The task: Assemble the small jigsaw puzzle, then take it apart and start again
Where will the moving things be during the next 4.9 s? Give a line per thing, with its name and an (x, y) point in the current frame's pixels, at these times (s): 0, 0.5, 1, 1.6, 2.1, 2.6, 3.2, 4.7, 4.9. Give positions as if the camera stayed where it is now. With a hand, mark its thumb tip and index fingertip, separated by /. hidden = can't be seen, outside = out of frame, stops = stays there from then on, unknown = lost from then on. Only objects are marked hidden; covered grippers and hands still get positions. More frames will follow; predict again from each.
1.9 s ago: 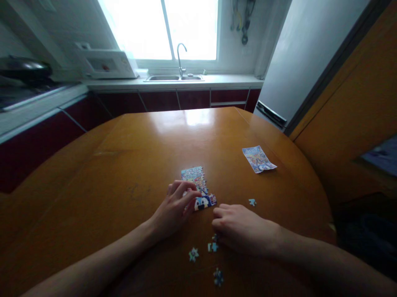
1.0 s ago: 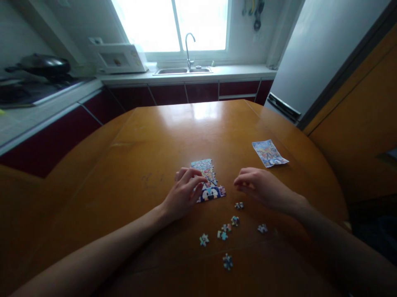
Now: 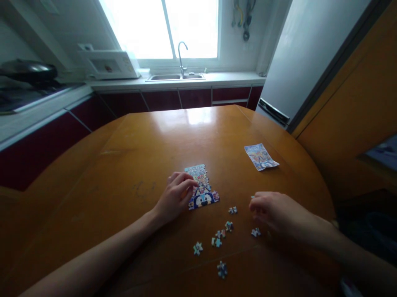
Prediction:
purple and white jigsaw piece: (256, 233) (253, 230) (214, 188) (213, 189) (214, 189) (214, 191) (214, 191) hidden hidden
left hand: (193, 187)/(197, 188) (205, 207)/(214, 203) (201, 200)/(210, 198) (203, 202)/(212, 191) stops
right hand: (258, 216)/(257, 220) (261, 229)/(265, 234) (218, 187)/(214, 189) (217, 189)/(215, 192) (220, 188)/(215, 191) (222, 188)/(215, 195) (223, 188)/(215, 194) (228, 229)/(230, 233) (233, 220)/(233, 229)

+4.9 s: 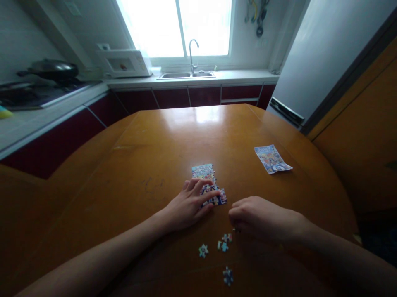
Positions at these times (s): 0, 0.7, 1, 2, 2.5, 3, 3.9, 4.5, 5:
teal and dark patterned jigsaw piece: (236, 229) (220, 184) stops
left hand: (211, 204)/(221, 194) (211, 205)/(222, 194) (212, 206)/(221, 194) (208, 195)/(213, 192) (204, 190)/(208, 190) (204, 190)/(209, 190) (204, 190)/(209, 191) stops
right hand: (241, 224)/(241, 233) (223, 185)/(219, 186) (222, 186)/(219, 188) (229, 180)/(221, 186) (229, 182)/(222, 189) (230, 183)/(223, 188) (253, 163)/(246, 167) (247, 174)/(241, 177) (247, 176)/(241, 181)

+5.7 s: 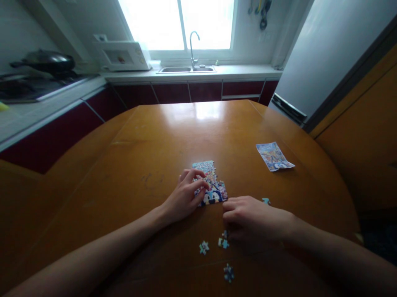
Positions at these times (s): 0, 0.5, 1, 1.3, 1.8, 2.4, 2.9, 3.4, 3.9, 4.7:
pink and orange jigsaw piece: (226, 234) (228, 228) (227, 231) (226, 197) (219, 179) stops
left hand: (204, 189)/(208, 191) (204, 189)/(209, 190) (205, 189)/(210, 191) (206, 189)/(211, 192) (208, 192)/(216, 187) (208, 191)/(216, 186) (209, 191)/(216, 187) (208, 190)/(214, 184) (207, 189)/(213, 186) (207, 189)/(212, 188)
right hand: (230, 235)/(232, 234) (233, 218)/(234, 227) (235, 226)/(236, 232) (230, 199)/(230, 201) (223, 178)/(222, 181) (223, 177)/(222, 180) (223, 177)/(222, 181) (228, 173)/(220, 175) (225, 181)/(218, 183) (226, 176)/(220, 178)

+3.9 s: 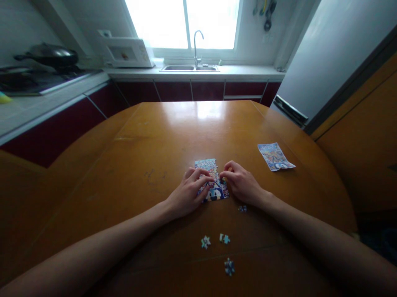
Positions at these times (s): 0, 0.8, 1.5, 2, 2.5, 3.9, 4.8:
right hand: (227, 179)/(220, 181) (228, 174)/(221, 175) (230, 178)/(221, 181) (251, 159)/(246, 162) (253, 161)/(247, 164) (247, 173)/(240, 177) (244, 179)/(239, 181)

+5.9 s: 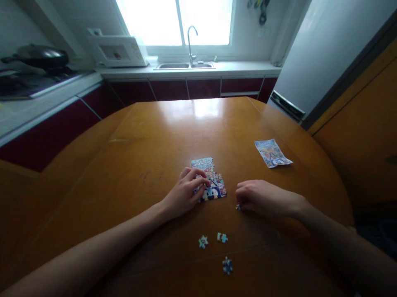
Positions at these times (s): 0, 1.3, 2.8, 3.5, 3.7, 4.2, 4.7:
blue and pink speckled jigsaw piece: (239, 207) (233, 173) hidden hidden hidden hidden hidden
dark blue jigsaw piece: (227, 265) (227, 265) (225, 190) (216, 170) stops
right hand: (245, 207)/(246, 210) (233, 171)/(234, 173) (230, 190)/(230, 191) (219, 171)/(218, 173) (220, 172)/(220, 174) (226, 169)/(220, 175) (227, 167)/(219, 172)

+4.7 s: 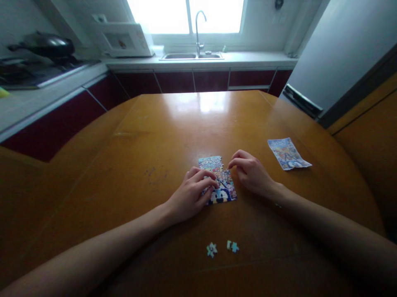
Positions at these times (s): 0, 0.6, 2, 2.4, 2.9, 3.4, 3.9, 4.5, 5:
blue and pink speckled jigsaw piece: hidden (248, 180) (248, 181) (236, 163) (225, 168) stops
right hand: (237, 167)/(229, 172) (245, 159)/(235, 163) (253, 180)/(252, 182) (238, 165)/(238, 166) (229, 167)/(226, 169) (229, 166)/(227, 170) (228, 166)/(225, 171) (231, 168)/(224, 171) (232, 165)/(225, 169)

